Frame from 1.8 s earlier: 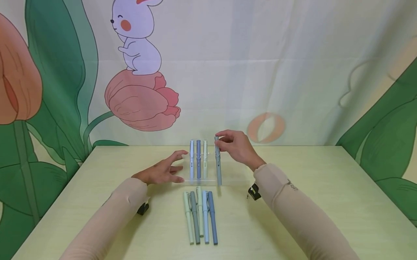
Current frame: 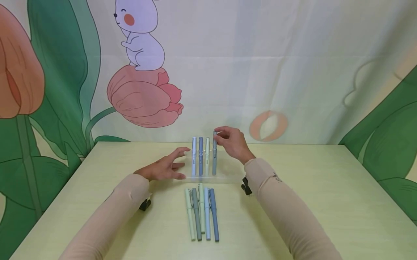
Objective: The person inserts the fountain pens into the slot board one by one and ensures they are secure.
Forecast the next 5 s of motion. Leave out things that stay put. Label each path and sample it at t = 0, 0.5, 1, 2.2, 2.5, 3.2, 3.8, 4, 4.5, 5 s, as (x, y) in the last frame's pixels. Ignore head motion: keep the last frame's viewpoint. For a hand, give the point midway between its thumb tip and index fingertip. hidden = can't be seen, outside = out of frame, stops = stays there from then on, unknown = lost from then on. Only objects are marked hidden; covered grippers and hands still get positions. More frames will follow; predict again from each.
right hand: (214, 133) (213, 136) (213, 139) (214, 139) (214, 139) (221, 144) (214, 162) (214, 166) (213, 177) (212, 182)

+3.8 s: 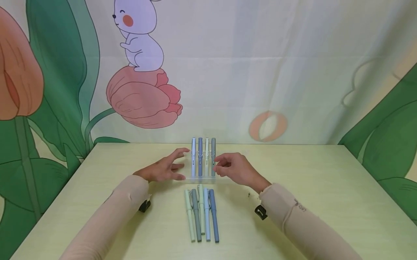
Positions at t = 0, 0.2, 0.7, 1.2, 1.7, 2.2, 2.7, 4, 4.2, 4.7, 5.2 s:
dark blue fountain pen: (214, 214) (214, 214) (214, 214) (214, 214) (215, 215) (218, 214) (220, 214) (230, 212) (231, 212) (229, 199) (228, 186)
right hand: (214, 162) (214, 167) (213, 178) (212, 183) (211, 187) (212, 188) (212, 187) (214, 193) (215, 192) (216, 175) (218, 160)

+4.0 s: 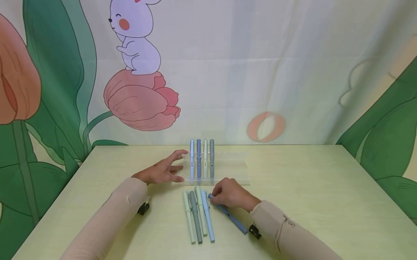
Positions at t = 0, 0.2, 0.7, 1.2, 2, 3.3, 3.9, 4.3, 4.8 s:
dark blue fountain pen: (229, 214) (229, 214) (228, 202) (226, 188) (222, 164) (220, 153) (220, 155) (218, 157) (218, 158)
right hand: (212, 195) (214, 194) (214, 177) (216, 163) (216, 141) (218, 133) (218, 136) (217, 139) (217, 141)

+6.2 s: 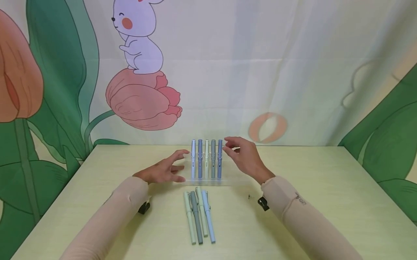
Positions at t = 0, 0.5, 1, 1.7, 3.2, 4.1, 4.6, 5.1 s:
light blue fountain pen: (208, 216) (208, 216) (208, 216) (208, 216) (219, 212) (225, 210) (227, 210) (225, 200)
right hand: (222, 143) (212, 157) (208, 169) (204, 181) (207, 191) (208, 194) (209, 194) (212, 181)

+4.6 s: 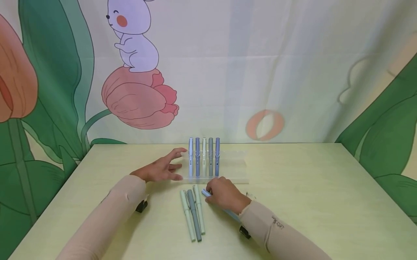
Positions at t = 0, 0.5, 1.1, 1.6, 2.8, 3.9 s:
light blue fountain pen: (225, 208) (223, 197) (223, 184) (230, 171) (229, 151) (226, 152)
right hand: (207, 192) (210, 179) (212, 163) (219, 148) (223, 131) (221, 133)

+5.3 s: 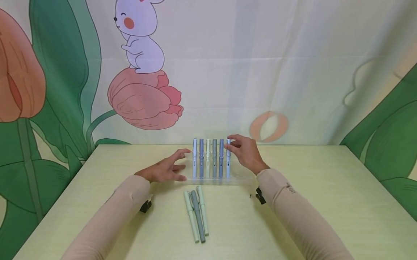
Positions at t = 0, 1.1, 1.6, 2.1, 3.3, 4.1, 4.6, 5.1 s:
right hand: (224, 141) (225, 141) (226, 139) (228, 140) (207, 171) (202, 183) (200, 184) (199, 188)

